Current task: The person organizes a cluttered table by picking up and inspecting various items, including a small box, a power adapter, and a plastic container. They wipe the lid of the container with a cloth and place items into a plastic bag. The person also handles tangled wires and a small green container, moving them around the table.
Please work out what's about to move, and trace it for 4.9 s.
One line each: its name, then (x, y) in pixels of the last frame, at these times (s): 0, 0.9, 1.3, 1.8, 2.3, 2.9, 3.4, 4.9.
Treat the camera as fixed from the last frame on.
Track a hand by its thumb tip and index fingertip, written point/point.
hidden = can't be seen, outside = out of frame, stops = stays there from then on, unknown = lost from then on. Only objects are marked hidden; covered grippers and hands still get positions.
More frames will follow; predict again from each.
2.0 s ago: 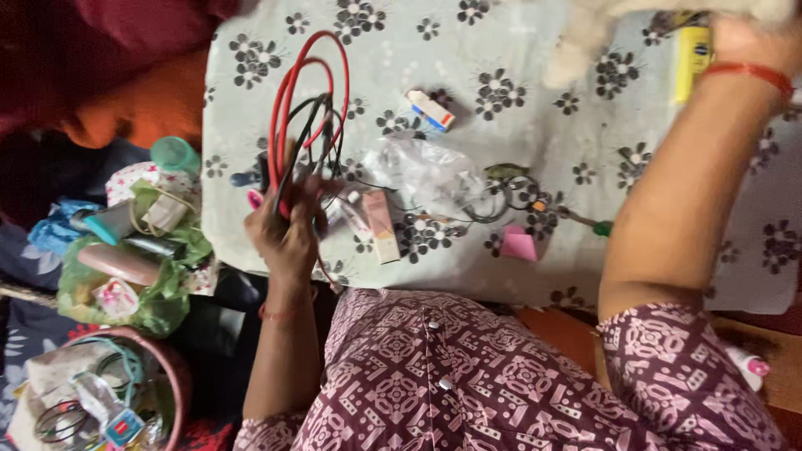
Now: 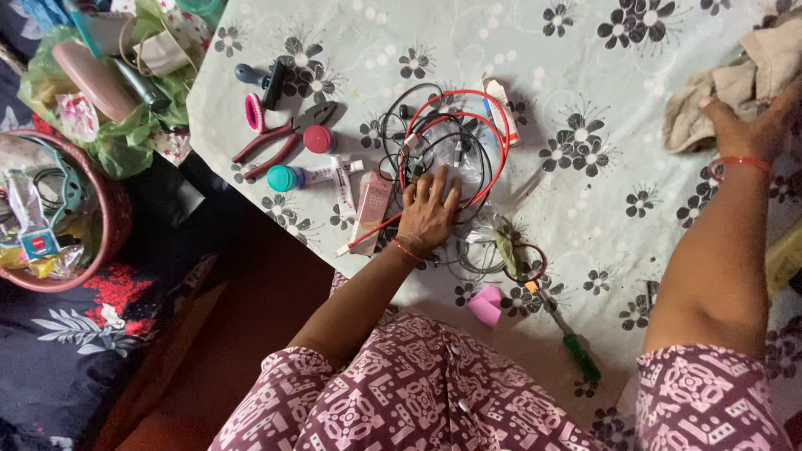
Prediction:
beige cleaning cloth: hidden (739, 212) (588, 263) (677, 222) (541, 294) (559, 282) stops
bundle of red and black cables: (445, 153) (469, 165) (467, 172) (465, 173) (464, 157) (461, 141) stops
small amber bottle: hidden hidden hidden hidden hidden (749, 37) (767, 25) (801, 5)
left hand: (453, 208)/(457, 179) (456, 201)/(456, 177) (454, 208)/(455, 182) (453, 206)/(454, 180) (450, 206)/(452, 177) (450, 201)/(455, 172) (450, 202)/(454, 173) (448, 194)/(448, 163)

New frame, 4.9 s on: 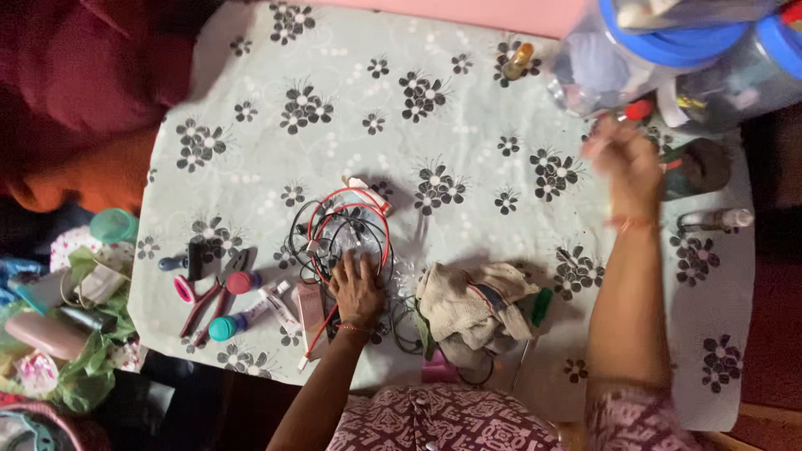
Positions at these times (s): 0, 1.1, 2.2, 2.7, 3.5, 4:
beige cleaning cloth: (476, 309) (476, 309) (476, 309) (497, 333) (388, 346) (451, 328)
bundle of red and black cables: (342, 238) (339, 246) (246, 400) stops
plastic container with blue lid: hidden (698, 86) (373, 306) (383, 309) (397, 348) (392, 357)
left hand: (378, 278)/(365, 254) (374, 276)/(365, 252) (316, 359)/(336, 293) (317, 368)/(326, 290) (351, 397)/(338, 306) (343, 418)/(324, 315)
right hand: (594, 150)/(598, 140) (731, 141)/(744, 101) (435, 359)/(431, 335) (525, 323)/(524, 301) (361, 362)/(370, 327) (436, 329)/(446, 303)

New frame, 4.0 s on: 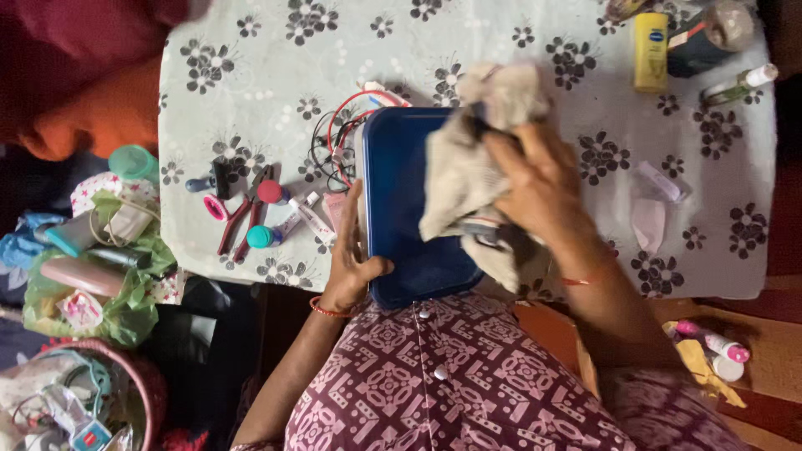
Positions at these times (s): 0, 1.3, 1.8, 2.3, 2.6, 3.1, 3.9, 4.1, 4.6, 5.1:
beige cleaning cloth: (486, 169) (461, 138) (450, 258) (497, 234) (558, 202) (576, 176) (484, 195) (476, 192) (507, 199) (506, 259)
plastic container with blue lid: (432, 207) (434, 220) (375, 179) (400, 138) (450, 136) (451, 225) (447, 245) (448, 236) (448, 227) (438, 223)
left hand: (395, 260)/(361, 183) (401, 269)/(366, 190) (358, 249)/(316, 187) (407, 243)/(337, 184) (355, 269)/(337, 178) (378, 253)/(364, 182) (398, 261)/(375, 189) (393, 264)/(370, 190) (389, 265)/(367, 190) (380, 268)/(357, 195)
right hand: (470, 178)/(479, 147) (396, 193)/(415, 158) (454, 256)/(460, 242) (478, 211)/(489, 197) (557, 174)/(582, 157) (591, 173)/(600, 157) (415, 215)/(412, 206) (456, 196)/(458, 182) (502, 171)/(507, 158) (498, 238)/(505, 227)

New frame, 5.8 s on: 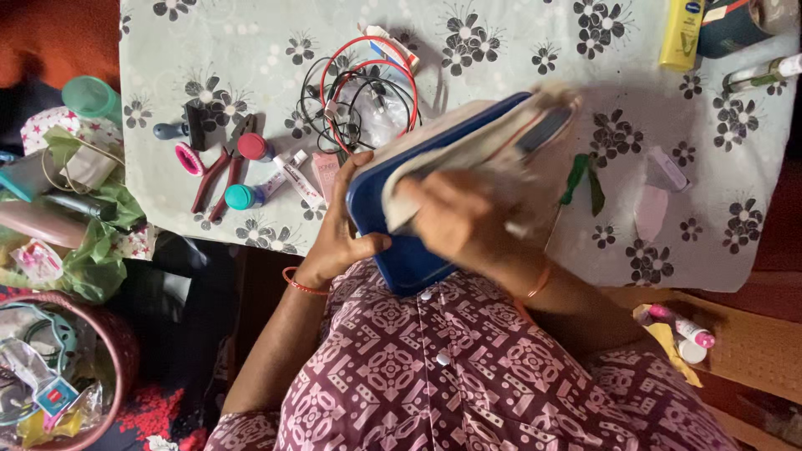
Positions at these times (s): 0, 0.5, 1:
beige cleaning cloth: (489, 163) (510, 194) (543, 205)
plastic container with blue lid: (445, 194) (436, 193) (395, 90)
left hand: (389, 245)/(364, 154) (378, 238)/(349, 157) (324, 141)/(306, 118)
right hand: (423, 193)/(410, 185) (536, 145)/(544, 137) (595, 182)/(603, 167)

